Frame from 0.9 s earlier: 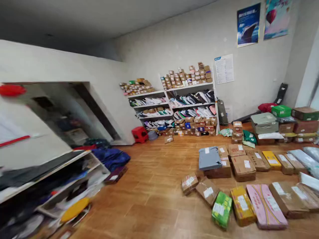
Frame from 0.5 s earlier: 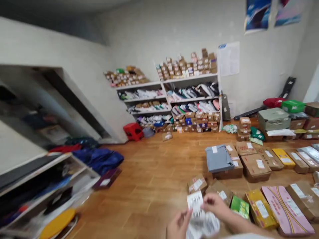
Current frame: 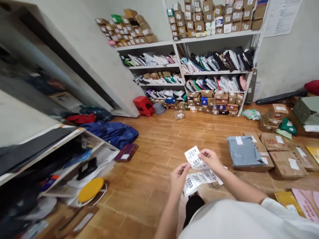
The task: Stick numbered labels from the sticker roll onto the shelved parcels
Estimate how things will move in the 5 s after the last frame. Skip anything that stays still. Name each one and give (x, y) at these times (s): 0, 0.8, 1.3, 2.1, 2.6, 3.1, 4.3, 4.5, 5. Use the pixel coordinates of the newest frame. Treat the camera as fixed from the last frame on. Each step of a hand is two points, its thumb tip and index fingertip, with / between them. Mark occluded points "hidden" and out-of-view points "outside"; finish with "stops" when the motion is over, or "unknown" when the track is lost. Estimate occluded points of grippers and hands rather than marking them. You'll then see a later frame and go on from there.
strip of numbered white labels: (197, 170) (195, 103) (198, 88) (209, 77) (212, 77) (210, 77) (207, 78) stops
left hand: (191, 165)/(192, 166) (193, 105)/(192, 108) (198, 86)/(198, 91) (207, 79)/(208, 82) (207, 84)/(207, 87) (207, 80)/(207, 85) (207, 74)/(208, 75) stops
right hand: (197, 155)/(199, 157) (203, 93)/(204, 94) (202, 84)/(202, 85) (211, 72)/(211, 76) (216, 68)/(217, 70) (218, 68)/(218, 69) (207, 79)/(206, 83) (206, 79)/(206, 83) (207, 77)/(208, 81)

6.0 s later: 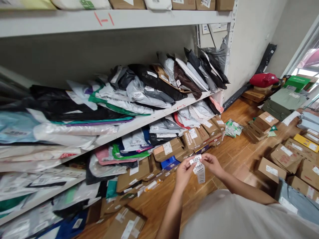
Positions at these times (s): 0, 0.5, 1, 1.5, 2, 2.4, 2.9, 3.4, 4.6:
strip of numbered white labels: (198, 167) (192, 175) (189, 179) (188, 170) (189, 144) (192, 121) (187, 121) (183, 122) (191, 118)
left hand: (198, 164)/(195, 157) (185, 174)/(185, 173) (182, 172)/(184, 172) (183, 165)/(185, 169) (184, 138)/(185, 143) (188, 116)/(189, 121) (183, 115)/(184, 119) (181, 118)/(182, 118) (188, 113)/(189, 118)
right hand: (199, 161)/(198, 161) (190, 172)/(192, 168) (187, 171)/(189, 172) (188, 165)/(189, 171) (187, 136)/(188, 143) (192, 117)/(191, 122) (188, 116)/(187, 121) (185, 118)/(183, 123) (191, 116)/(191, 119)

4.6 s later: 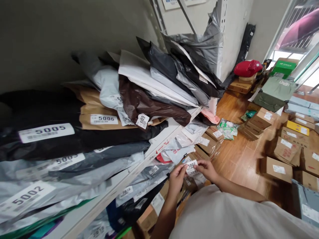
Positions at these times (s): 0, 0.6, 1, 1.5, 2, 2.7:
strip of numbered white labels: (192, 168) (207, 163) (211, 162) (219, 164) (216, 164) (206, 164)
left hand: (187, 165)/(188, 166) (188, 167)/(186, 167) (176, 157)/(176, 159) (182, 143)/(182, 142) unknown
right hand: (193, 167)/(192, 167) (209, 157)/(207, 160) (214, 158)/(213, 162) (222, 161)/(221, 164) (219, 160)/(218, 164) (208, 161)/(207, 164)

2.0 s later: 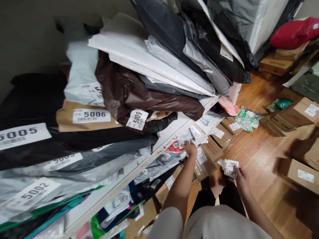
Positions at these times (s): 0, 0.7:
strip of numbered white labels: (230, 168) (219, 168)
right hand: (234, 166)/(232, 167) (221, 166)/(219, 166)

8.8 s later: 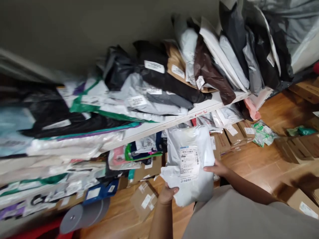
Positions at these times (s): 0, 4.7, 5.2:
right hand: (203, 170)/(200, 162) outside outside

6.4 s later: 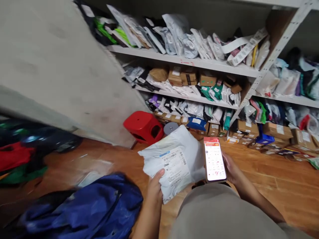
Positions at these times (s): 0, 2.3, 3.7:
pale grey plastic mailer parcel: (173, 163) (178, 168) (256, 184)
smartphone: (214, 159) (203, 180) outside
left hand: (166, 168)/(162, 160) (178, 170)/(173, 163) (251, 179)/(247, 168)
right hand: (219, 152)/(210, 153) (190, 160)/(187, 167) outside

